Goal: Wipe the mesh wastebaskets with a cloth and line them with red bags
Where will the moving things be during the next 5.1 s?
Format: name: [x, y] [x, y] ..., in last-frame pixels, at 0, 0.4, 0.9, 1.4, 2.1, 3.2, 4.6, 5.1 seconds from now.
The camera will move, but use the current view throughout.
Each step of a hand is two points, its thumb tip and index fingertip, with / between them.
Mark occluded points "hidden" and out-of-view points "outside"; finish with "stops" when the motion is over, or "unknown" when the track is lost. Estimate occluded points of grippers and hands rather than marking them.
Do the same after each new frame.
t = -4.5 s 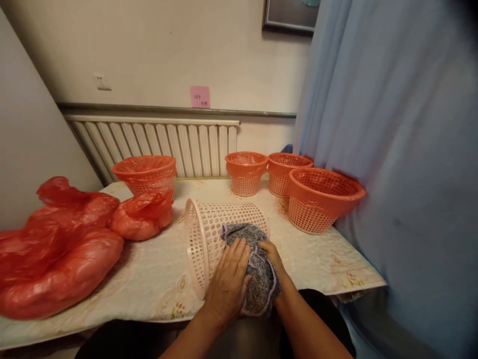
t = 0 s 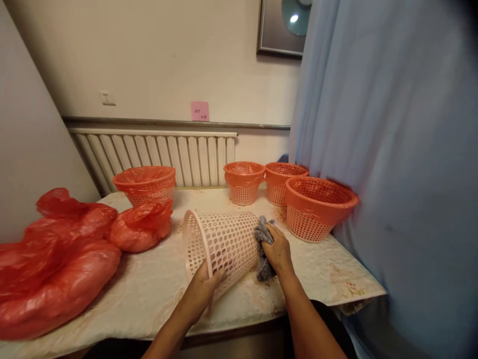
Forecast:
gray cloth with purple trim: [264, 246] [238, 242] [263, 239] [227, 245] [231, 245] [231, 245] [264, 239] [240, 239]
left hand: [225, 266]/[227, 250] [227, 272]/[232, 257] [228, 295]/[235, 276] [230, 295]/[238, 286] [225, 308]/[237, 290] [233, 283]/[237, 268] [227, 312]/[233, 285] [232, 278]/[235, 261]
right hand: [266, 241]/[263, 224] [240, 262]/[229, 243] [265, 238]/[258, 226] [233, 266]/[218, 250] [238, 266]/[224, 250] [236, 264]/[224, 250] [268, 237]/[261, 228] [244, 259]/[233, 244]

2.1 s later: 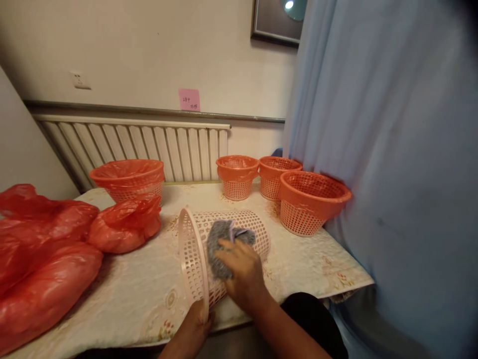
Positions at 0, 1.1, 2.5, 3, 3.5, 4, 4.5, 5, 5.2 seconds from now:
gray cloth with purple trim: [225, 245] [224, 245] [259, 236] [234, 238] [263, 235] [217, 254] [259, 236] [239, 234] [264, 237]
left hand: [218, 311]/[231, 291] [227, 285]/[231, 269] [221, 316]/[227, 285] [226, 281]/[229, 261] [218, 300]/[223, 281] [220, 297]/[226, 275] [214, 317]/[222, 286] [209, 325]/[226, 291] [213, 331]/[229, 298]
right hand: [233, 268]/[217, 251] [231, 265]/[217, 251] [263, 234]/[255, 225] [239, 259]/[226, 244] [266, 234]/[258, 225] [223, 275]/[205, 263] [263, 238]/[255, 228] [246, 248]/[233, 237] [268, 233]/[260, 226]

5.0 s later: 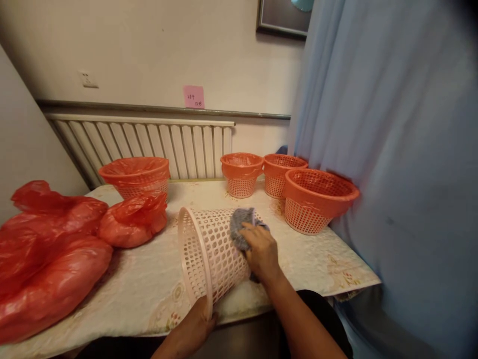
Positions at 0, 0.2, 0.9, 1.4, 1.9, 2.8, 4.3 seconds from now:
gray cloth with purple trim: [244, 230] [268, 234] [229, 245] [270, 235] [230, 242] [256, 231] [276, 237]
left hand: [215, 318]/[231, 286] [219, 324]/[234, 293] [236, 285]/[242, 267] [229, 310]/[237, 280] [228, 308]/[234, 279] [242, 281]/[244, 255] [228, 318]/[233, 289]
right hand: [251, 244]/[238, 234] [272, 230]/[265, 223] [238, 265]/[223, 252] [275, 230]/[268, 223] [239, 261]/[224, 251] [259, 245]/[248, 233] [280, 229]/[273, 223]

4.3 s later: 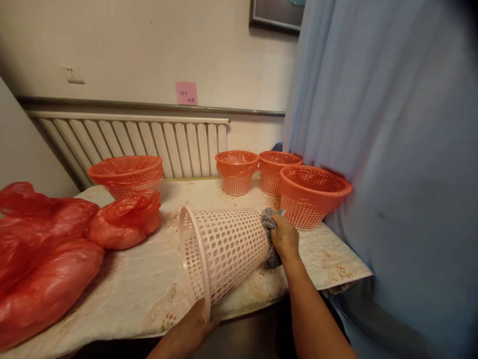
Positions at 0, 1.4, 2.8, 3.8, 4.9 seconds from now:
pale pink mesh wastebasket: [221, 251] [215, 245] [219, 250] [220, 254] [215, 266]
gray cloth with purple trim: [270, 234] [263, 236] [218, 249] [264, 234] [270, 269]
left hand: [223, 316]/[228, 287] [223, 286]/[227, 257] [222, 313]/[228, 285] [223, 321]/[226, 290] [221, 348]/[234, 314]
right hand: [275, 226]/[268, 220] [267, 230]/[260, 220] [221, 272]/[204, 265] [268, 231]/[261, 222] [275, 257]/[269, 243]

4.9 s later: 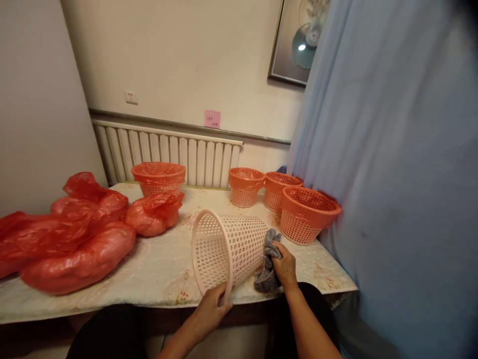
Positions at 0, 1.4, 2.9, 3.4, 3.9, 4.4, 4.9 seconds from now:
pale pink mesh wastebasket: [229, 250] [224, 247] [227, 247] [222, 243] [222, 241] [224, 246] [224, 245]
gray cloth with purple trim: [270, 262] [249, 244] [262, 234] [263, 248] [221, 240] [265, 245] [224, 234]
left hand: [230, 306]/[240, 287] [222, 289]/[240, 275] [220, 286]/[226, 280] [220, 265]/[224, 256] [220, 265]/[223, 260] [220, 278]/[226, 275] [216, 277]/[221, 274]
right hand: [274, 253]/[271, 242] [250, 252]/[243, 240] [266, 229]/[259, 228] [269, 246]/[263, 239] [221, 258]/[209, 247] [270, 239]/[265, 235] [228, 244]/[215, 234]

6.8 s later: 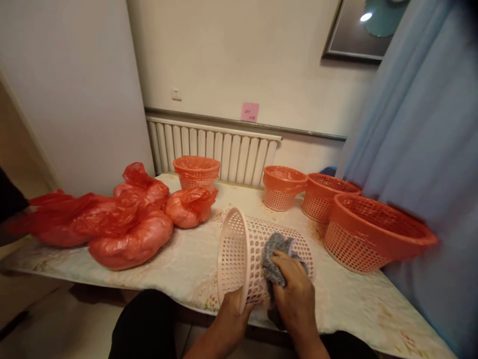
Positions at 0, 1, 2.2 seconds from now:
pale pink mesh wastebasket: [259, 259] [252, 242] [279, 241]
gray cloth with purple trim: [279, 263] [317, 295] [323, 287]
left hand: [260, 297]/[268, 295] [242, 276]/[249, 280] [259, 253]/[269, 245]
right hand: [281, 279]/[269, 260] [327, 273]/[323, 264] [327, 256]/[330, 243]

